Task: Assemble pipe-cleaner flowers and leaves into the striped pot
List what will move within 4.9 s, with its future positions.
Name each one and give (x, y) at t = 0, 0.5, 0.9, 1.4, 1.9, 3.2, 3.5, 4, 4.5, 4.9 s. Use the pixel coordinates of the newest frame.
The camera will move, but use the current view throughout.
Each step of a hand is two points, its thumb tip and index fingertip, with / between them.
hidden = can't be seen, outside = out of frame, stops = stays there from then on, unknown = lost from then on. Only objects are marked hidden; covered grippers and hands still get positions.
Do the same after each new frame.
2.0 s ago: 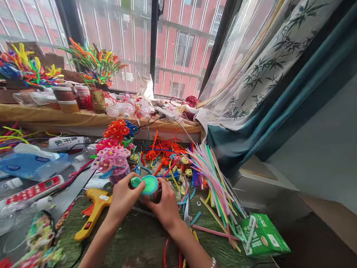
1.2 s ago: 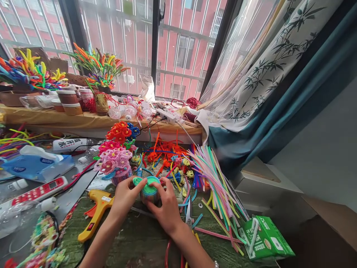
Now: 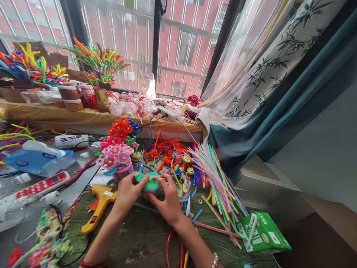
teal pipe-cleaner leaf: hidden hidden (166, 193) (167, 176) (160, 174) (174, 208) (193, 213) (185, 220) (180, 228) (179, 229)
left hand: (152, 175)/(142, 185) (144, 169)/(142, 174) (151, 176)/(146, 172) (151, 177)/(147, 173) (151, 177)/(148, 174) (172, 218)/(169, 234) (157, 222)/(158, 220) (155, 234)/(151, 236) (157, 257)/(157, 246) (157, 263)/(158, 251)
right hand: (149, 194)/(152, 180) (168, 186)/(168, 187) (168, 198)/(163, 191) (170, 170)/(167, 173) (161, 173)/(158, 175) (171, 213)/(168, 205) (186, 213)/(184, 219) (179, 218)/(177, 231) (173, 230)/(169, 231) (173, 234)/(170, 241)

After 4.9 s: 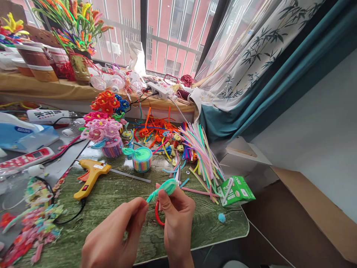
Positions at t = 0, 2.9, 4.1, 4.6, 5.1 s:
teal pipe-cleaner leaf: (165, 188) (163, 196) (163, 193) (164, 195) (160, 189)
right hand: (158, 191)/(156, 198) (161, 193)/(161, 193) (160, 194)/(150, 195) (152, 201)/(144, 199) (148, 197)/(145, 198)

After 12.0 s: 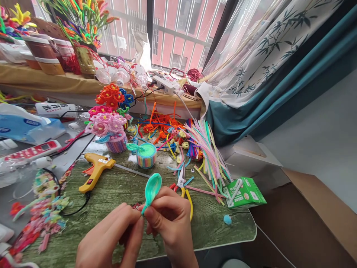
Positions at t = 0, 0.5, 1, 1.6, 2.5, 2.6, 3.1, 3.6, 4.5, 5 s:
teal pipe-cleaner leaf: (152, 190) (153, 190) (158, 198) (150, 219) (145, 206) (145, 206) (147, 202) (147, 200) (151, 209) (148, 213)
right hand: (137, 221)/(141, 214) (146, 214)/(142, 217) (156, 211)/(151, 194) (141, 225)/(143, 216) (146, 211)/(141, 212) (146, 211)/(141, 212) (144, 204)/(142, 207) (146, 203)/(145, 204) (138, 222)/(139, 223) (136, 230)/(140, 228)

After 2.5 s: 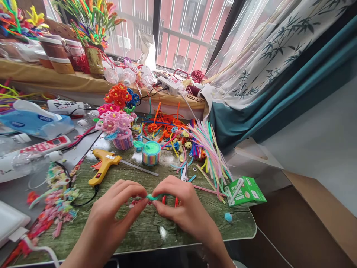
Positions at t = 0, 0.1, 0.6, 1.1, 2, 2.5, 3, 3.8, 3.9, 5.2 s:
teal pipe-cleaner leaf: (152, 198) (153, 198) (154, 195) (154, 192) (159, 199) (157, 202) (152, 207) (160, 188) stops
left hand: (146, 198)/(146, 198) (144, 199)/(148, 197) (144, 196)/(148, 193) (142, 196)/(148, 189) (148, 202)/(144, 208) (147, 202)/(143, 212) (138, 210)/(137, 217) (130, 185)/(142, 185) (131, 185)/(142, 187) (149, 189)/(143, 189)
right hand: (153, 203)/(149, 203) (153, 203)/(149, 203) (152, 195)/(150, 199) (154, 195)/(152, 196) (149, 209)/(148, 211) (148, 215)/(149, 215) (137, 223)/(140, 223) (151, 187)/(147, 190) (149, 189)/(146, 193) (150, 194)/(140, 198)

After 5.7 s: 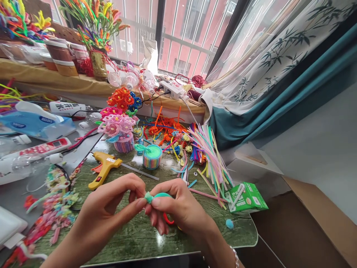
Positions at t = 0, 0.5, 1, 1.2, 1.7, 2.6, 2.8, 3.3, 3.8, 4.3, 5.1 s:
teal pipe-cleaner leaf: (158, 197) (150, 189) (146, 185) (148, 185) (152, 191) (167, 227) (161, 212) (150, 193) (160, 207) (163, 208) (148, 192)
left hand: (148, 197)/(143, 204) (149, 189)/(142, 192) (152, 189)/(145, 193) (154, 189)/(147, 191) (149, 195)/(147, 196) (149, 212)/(156, 220) (151, 204)/(148, 209) (152, 199)/(145, 201) (151, 204)/(148, 202) (152, 206)/(150, 198) (147, 193)/(148, 198)
right hand: (147, 201)/(145, 213) (147, 197)/(147, 186) (152, 197)/(148, 185) (154, 193)/(151, 183) (154, 196)/(148, 203) (154, 223)/(156, 224) (151, 211)/(149, 211) (158, 205)/(152, 192) (155, 207)/(147, 204) (160, 207)/(152, 200) (152, 193)/(149, 193)

